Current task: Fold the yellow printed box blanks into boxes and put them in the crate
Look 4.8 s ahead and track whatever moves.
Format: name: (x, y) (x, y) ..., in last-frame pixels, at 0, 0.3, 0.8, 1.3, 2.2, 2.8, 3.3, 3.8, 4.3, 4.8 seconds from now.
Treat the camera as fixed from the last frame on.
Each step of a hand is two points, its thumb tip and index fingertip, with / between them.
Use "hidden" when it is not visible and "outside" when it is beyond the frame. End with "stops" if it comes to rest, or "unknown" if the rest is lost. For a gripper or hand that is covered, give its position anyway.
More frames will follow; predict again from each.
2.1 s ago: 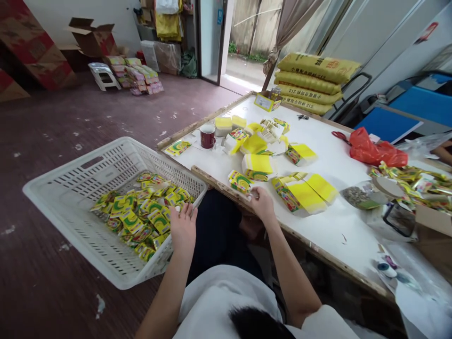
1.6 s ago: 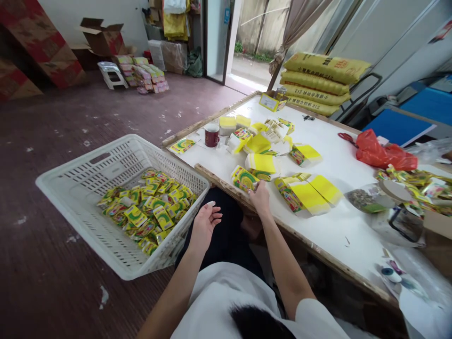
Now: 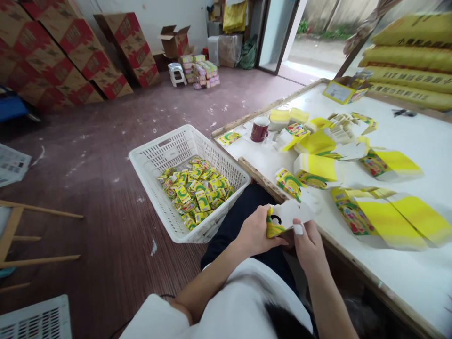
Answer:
yellow printed box: (284, 218) (283, 225) (278, 222) (272, 214) hidden hidden hidden hidden hidden hidden
yellow printed box: (292, 185) (292, 185) (292, 185) (292, 185) (296, 180) (264, 213) (272, 220) (281, 223) (273, 220) (249, 189)
left hand: (289, 247)/(276, 209) (284, 246)/(280, 215) (277, 237)/(274, 212) (277, 229)/(267, 205) (255, 201)/(255, 195) (260, 208)/(257, 202) (279, 242)/(274, 211) (279, 239)/(278, 220) (272, 234)/(274, 213) (254, 202)/(242, 187)
right hand: (292, 219)/(294, 203) (279, 218)/(276, 206) (286, 227)/(282, 207) (274, 224)/(282, 202) (292, 197)/(303, 194) (271, 218)/(269, 214) (276, 230)/(268, 224) (275, 219)/(270, 205) (279, 226)/(272, 211) (276, 207)/(284, 192)

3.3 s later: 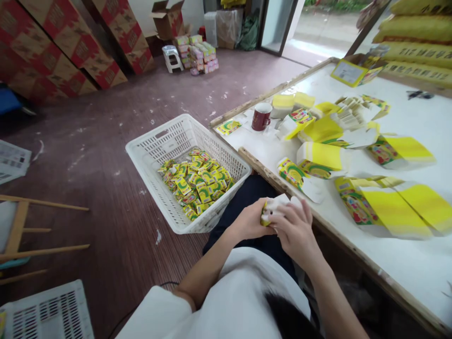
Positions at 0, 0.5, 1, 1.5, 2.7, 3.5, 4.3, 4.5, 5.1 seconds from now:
yellow printed box: (273, 211) (282, 214) (274, 211) (250, 180) hidden hidden hidden hidden hidden
yellow printed box: (296, 176) (296, 176) (296, 176) (296, 176) (236, 201) (270, 207) (265, 207) (260, 211) (221, 182)
left hand: (279, 232)/(275, 202) (279, 229)/(279, 211) (272, 224)/(275, 203) (254, 194)/(242, 178) (225, 189)/(237, 195) (273, 226)/(270, 202) (265, 218)/(267, 201) (266, 225)/(267, 205) (223, 178)/(225, 178)
right hand: (277, 220)/(268, 215) (276, 210)/(271, 196) (280, 217)/(273, 202) (277, 198)/(286, 183) (241, 220)/(244, 207) (280, 210)/(295, 192) (269, 212)/(268, 191) (269, 219)/(258, 209) (287, 185)/(287, 181)

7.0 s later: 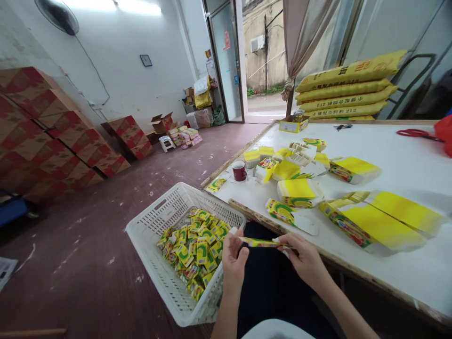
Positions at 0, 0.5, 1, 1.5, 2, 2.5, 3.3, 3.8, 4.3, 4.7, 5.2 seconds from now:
yellow printed box: (260, 243) (277, 254) (268, 261) (264, 257) hidden hidden hidden hidden hidden hidden hidden
yellow printed box: (286, 213) (286, 213) (286, 213) (286, 213) (286, 213) (282, 211) (232, 254) (259, 238) (262, 254) (258, 259) (261, 258)
left hand: (245, 246)/(238, 233) (284, 281)/(269, 245) (278, 276)/(269, 248) (269, 275)/(262, 248) (215, 239)/(225, 238) (248, 239)/(248, 240) (220, 247)/(233, 251) (245, 248)/(236, 232) (273, 276)/(260, 245) (277, 281)/(268, 257) (276, 281)/(264, 250)
right hand: (284, 246)/(276, 245) (275, 250)/(278, 230) (271, 268)/(257, 244) (275, 266)/(261, 263) (288, 222)/(289, 217) (292, 223)/(295, 220) (248, 285)/(245, 265) (283, 246)/(275, 245) (277, 255)/(280, 236) (267, 266)/(260, 245) (280, 266)/(268, 261)

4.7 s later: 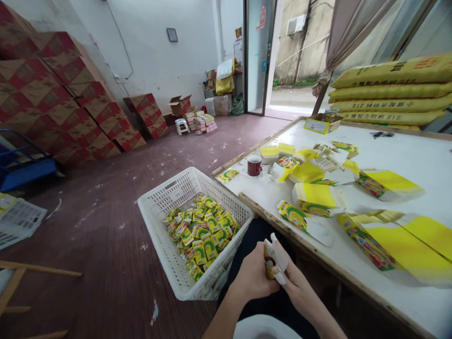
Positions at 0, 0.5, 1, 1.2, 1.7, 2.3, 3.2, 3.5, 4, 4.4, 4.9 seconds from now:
yellow printed box: (298, 218) (298, 218) (298, 218) (297, 215) (310, 215) (260, 256) (296, 269) (284, 265) (275, 261) (250, 239) hidden
left hand: (280, 282)/(274, 257) (278, 282)/(270, 249) (231, 231)/(236, 230) (256, 238)/(251, 236) (269, 247)/(267, 240) unknown
right hand: (271, 265)/(266, 243) (284, 268)/(272, 260) (300, 227)/(303, 222) (300, 225)/(306, 222) (308, 228)/(313, 227) (265, 265)/(263, 259) (284, 259)/(279, 245) (278, 266)/(271, 244) (282, 272)/(269, 263) (286, 247)/(286, 233) (300, 225)/(306, 220)

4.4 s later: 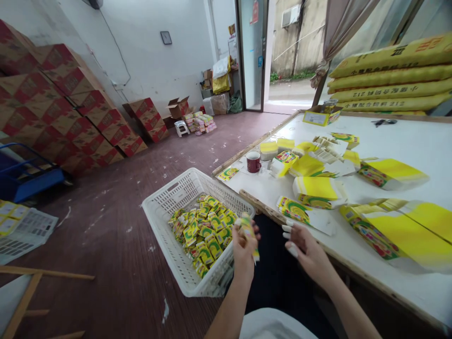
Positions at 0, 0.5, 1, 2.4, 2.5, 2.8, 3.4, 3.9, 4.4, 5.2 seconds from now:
yellow printed box: (299, 212) (293, 210) (296, 207) (264, 248) (263, 248) (275, 244) (289, 254) (277, 247) (279, 251) hidden
left hand: (250, 235)/(248, 226) (256, 232)/(256, 232) (261, 233)/(262, 235) (252, 237)/(256, 235) (255, 236)/(258, 236) (270, 258)/(255, 225) (289, 277)/(279, 242) (277, 263)/(271, 240) (287, 267)/(276, 240) (258, 232)/(259, 233)
right hand: (287, 241)/(286, 227) (301, 219)/(307, 214) (305, 217)/(310, 212) (265, 258)/(267, 251) (269, 255)/(268, 251) (291, 251)/(281, 254) (288, 251)/(277, 234) (288, 253)/(276, 236) (285, 257)/(283, 240) (305, 221)/(311, 218)

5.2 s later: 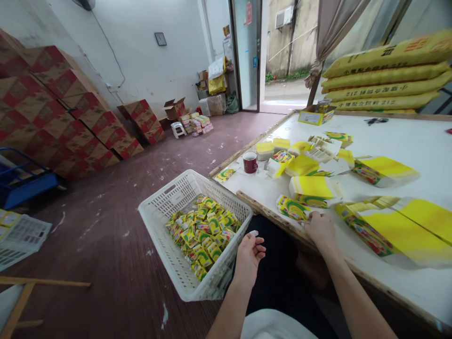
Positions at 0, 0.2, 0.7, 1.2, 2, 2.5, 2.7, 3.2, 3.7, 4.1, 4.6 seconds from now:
yellow printed box: (292, 209) (294, 209) (251, 244) (244, 252) (280, 253) (290, 256) (292, 258) (279, 255) (284, 259) hidden hidden
left hand: (256, 233)/(257, 233) (259, 234)/(260, 235) (245, 236)/(254, 227) (232, 241)/(250, 245) (292, 280)/(277, 244) (292, 273)/(282, 251) (289, 276)/(285, 250) (283, 273)/(276, 243) (283, 279)/(279, 251) (230, 225)/(239, 227) (252, 231)/(252, 230)
right hand: (303, 220)/(309, 216) (303, 220)/(308, 216) (274, 258)/(270, 253) (253, 280)/(260, 268) (287, 250)/(291, 235) (291, 238)/(285, 234) (287, 242)/(276, 241) (286, 257)/(273, 237) (288, 270)/(281, 260) (297, 233)/(295, 227) (300, 218)/(304, 215)

